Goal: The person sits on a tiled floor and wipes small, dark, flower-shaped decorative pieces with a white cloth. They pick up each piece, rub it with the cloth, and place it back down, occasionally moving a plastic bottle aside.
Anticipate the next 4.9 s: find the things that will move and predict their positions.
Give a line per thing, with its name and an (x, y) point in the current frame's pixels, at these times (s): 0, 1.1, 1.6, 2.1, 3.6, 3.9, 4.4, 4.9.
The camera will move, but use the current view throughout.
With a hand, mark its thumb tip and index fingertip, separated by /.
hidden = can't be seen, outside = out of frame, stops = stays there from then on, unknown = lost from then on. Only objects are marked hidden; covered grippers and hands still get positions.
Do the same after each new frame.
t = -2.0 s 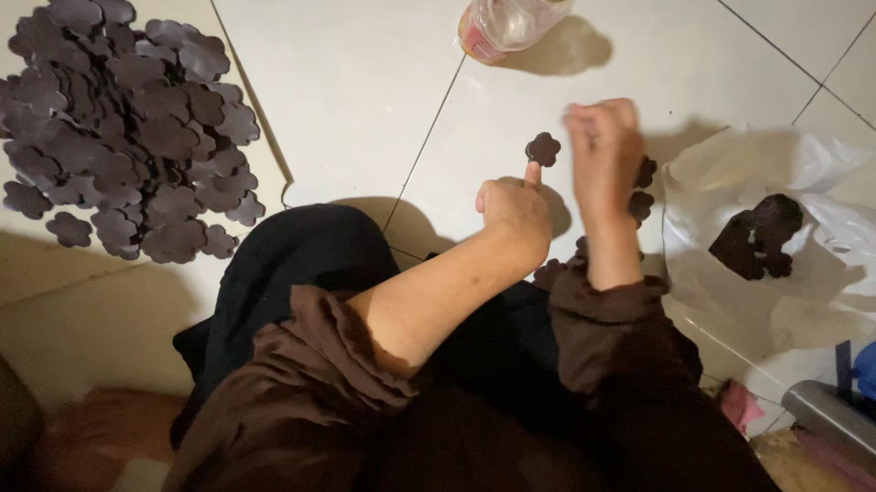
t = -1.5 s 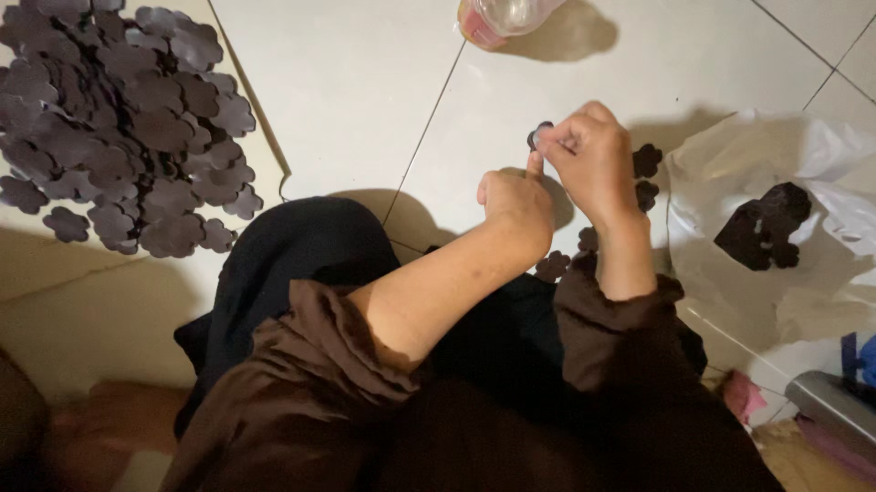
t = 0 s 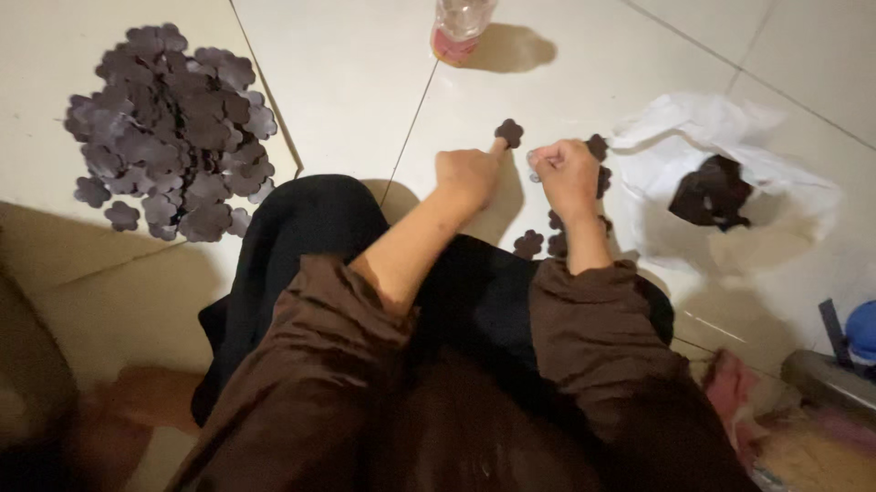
dark brown flower-shaped piece: (509, 133) (511, 142) (511, 142) (511, 142) (519, 180) stops
small white cloth: (535, 167) (610, 165) (742, 192) (740, 124) (530, 176) (536, 170) (526, 179) (535, 170)
left hand: (486, 176)/(505, 134) outside outside/(24, 245) (452, 167)/(468, 128) (514, 171)/(521, 159) (516, 174)/(513, 162) (515, 172)/(512, 163) (511, 177)/(505, 147)
right hand: (526, 146)/(532, 147) (639, 135)/(633, 126) (805, 190)/(788, 186) (811, 70)/(800, 70) (523, 183)/(528, 170) (529, 173)/(536, 164) (525, 179)/(528, 174) (527, 172)/(529, 170)

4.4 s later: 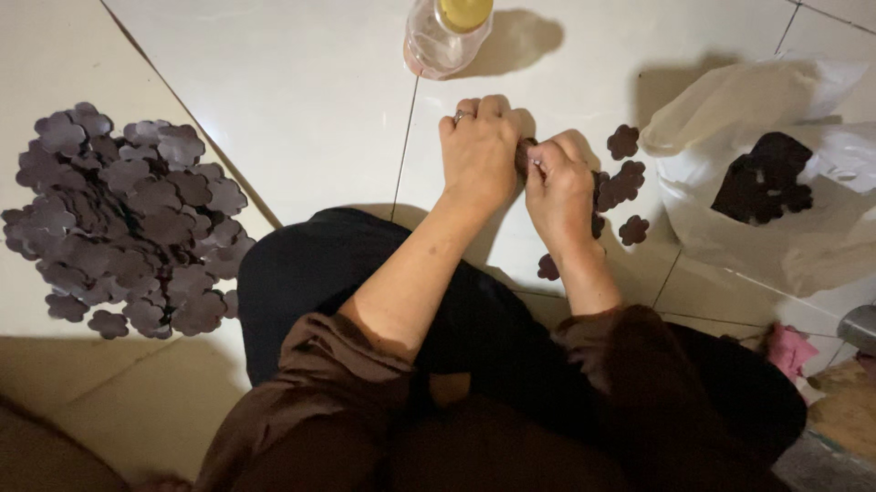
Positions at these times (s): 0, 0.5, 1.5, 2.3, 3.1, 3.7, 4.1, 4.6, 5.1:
dark brown flower-shaped piece: (526, 156) (523, 156) (524, 154) (527, 156) (530, 157) (526, 141) stops
small white cloth: (534, 156) (542, 145) (545, 149) (544, 142) (571, 138) (543, 136) (542, 137) (543, 157) (540, 141)
left hand: (520, 150)/(515, 140) (516, 154)/(505, 123) (516, 153)/(508, 118) (521, 150)/(519, 139) (526, 150)/(522, 136) (521, 149)/(519, 130) stops
right hand: (532, 156)/(535, 151) (534, 148)/(536, 146) (531, 143)/(537, 144) (540, 144)/(547, 146) (567, 139)/(576, 136) (537, 141)/(545, 137) (534, 142)/(545, 148) (538, 151)/(543, 157) (533, 150)/(539, 149)

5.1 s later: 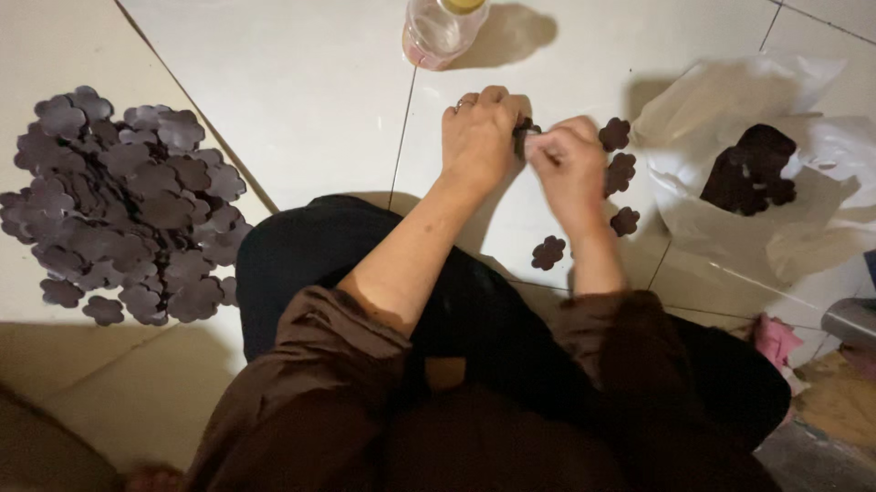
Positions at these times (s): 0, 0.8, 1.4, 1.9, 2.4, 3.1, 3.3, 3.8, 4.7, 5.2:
small white cloth: (534, 138) (536, 147) (540, 127) (545, 106) (544, 106) (538, 116) (544, 105) (539, 104) (555, 108) (555, 136)
left hand: (517, 135)/(517, 123) (525, 137)/(520, 126) (509, 135)/(507, 98) (507, 142)/(499, 94) (511, 143)/(499, 95) (510, 124)/(504, 89) (513, 126)/(507, 94) (517, 127)/(508, 89) (518, 118)/(513, 83) (524, 114)/(523, 93)
right hand: (527, 147)/(533, 146) (536, 152)/(543, 153) (537, 119)/(542, 120) (541, 98)/(547, 99) (541, 102)/(547, 102) (526, 110)/(532, 106) (527, 89)/(534, 92) (533, 84)/(535, 89) (544, 93)/(546, 98) (553, 115)/(557, 125)

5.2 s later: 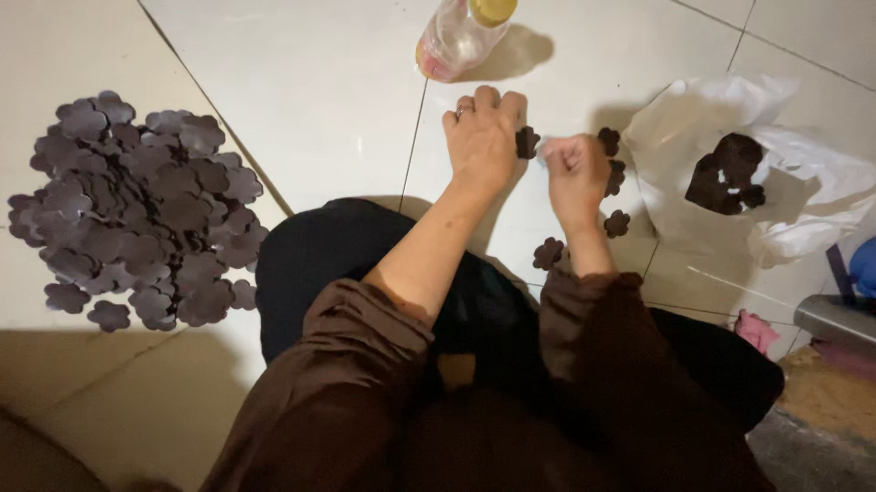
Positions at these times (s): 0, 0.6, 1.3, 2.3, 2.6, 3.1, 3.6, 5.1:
small white cloth: (545, 149) (563, 167) (527, 148) (534, 142) (531, 154) (533, 157) (541, 150) (530, 145)
left hand: (515, 129)/(514, 110) (524, 142)/(539, 133) (503, 145)/(501, 136) (516, 142)/(514, 128) (516, 147)/(517, 132) (518, 149)/(524, 128) (502, 134)/(501, 124) (510, 147)/(503, 135)
right hand: (543, 130)/(547, 139) (560, 162)/(556, 160) (521, 140)/(526, 142) (526, 139)/(534, 142) (525, 151)/(529, 156) (527, 149)/(536, 159) (539, 141)/(546, 140) (522, 146)/(527, 146)

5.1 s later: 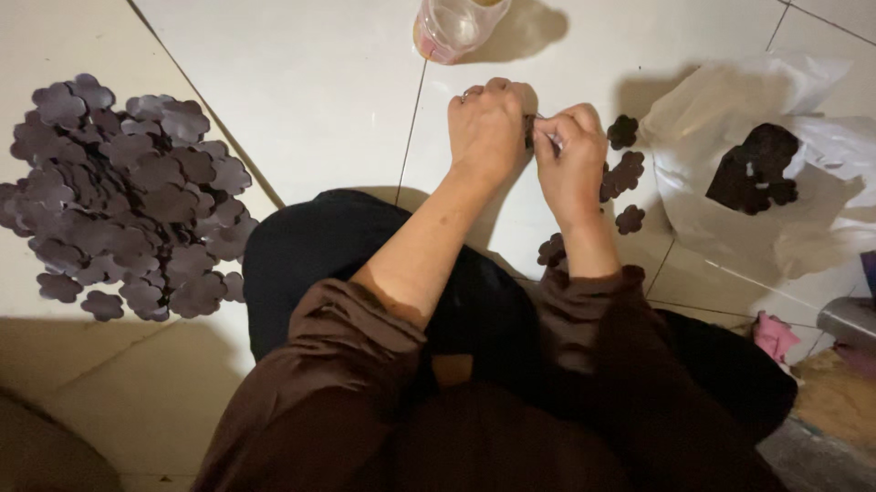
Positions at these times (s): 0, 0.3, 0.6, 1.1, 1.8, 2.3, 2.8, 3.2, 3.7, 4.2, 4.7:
small white cloth: (542, 128) (535, 148) (541, 130) (543, 135) (592, 126) (546, 133) (546, 146) (543, 145) (557, 152) (559, 135) (547, 125)
left hand: (522, 129)/(514, 116) (519, 123)/(513, 111) (523, 126)/(514, 114) (519, 131)/(512, 115) (531, 126)/(535, 126) (527, 125)/(523, 116) (536, 131)/(541, 128) (535, 137)/(542, 126) (533, 133)/(551, 119) (517, 122)/(516, 113) (527, 137)/(521, 128)
right hand: (534, 129)/(539, 129) (536, 149)/(539, 150) (534, 131)/(539, 132) (537, 139)/(544, 144) (594, 123)/(602, 120) (546, 137)/(549, 141) (540, 144)/(544, 149) (539, 142)/(548, 149) (557, 142)/(560, 141) (558, 137)/(567, 117) (535, 124)/(542, 120)

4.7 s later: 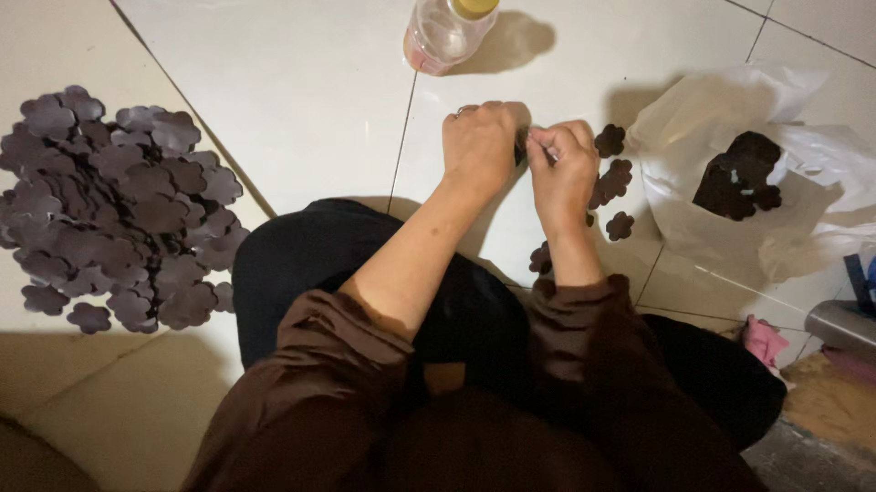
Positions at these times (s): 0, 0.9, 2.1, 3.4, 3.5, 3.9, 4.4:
dark brown flower-shaped piece: (521, 149) (523, 148) (525, 146) (514, 123) (506, 133) (487, 124) hidden
small white cloth: (537, 135) (535, 154) (538, 135) (532, 154) (555, 149) (540, 157) (523, 142)
left hand: (518, 147)/(511, 138) (517, 145)/(506, 130) (517, 144)/(511, 133) (507, 118)/(507, 110) (506, 127)/(500, 115) (483, 127)/(483, 115) (537, 133)/(537, 116)
right hand: (525, 134)/(532, 130) (528, 155)/(538, 157) (530, 138)/(532, 137) (525, 142)/(535, 149) (551, 141)/(552, 139) (543, 143)/(550, 125) (519, 134)/(520, 109)

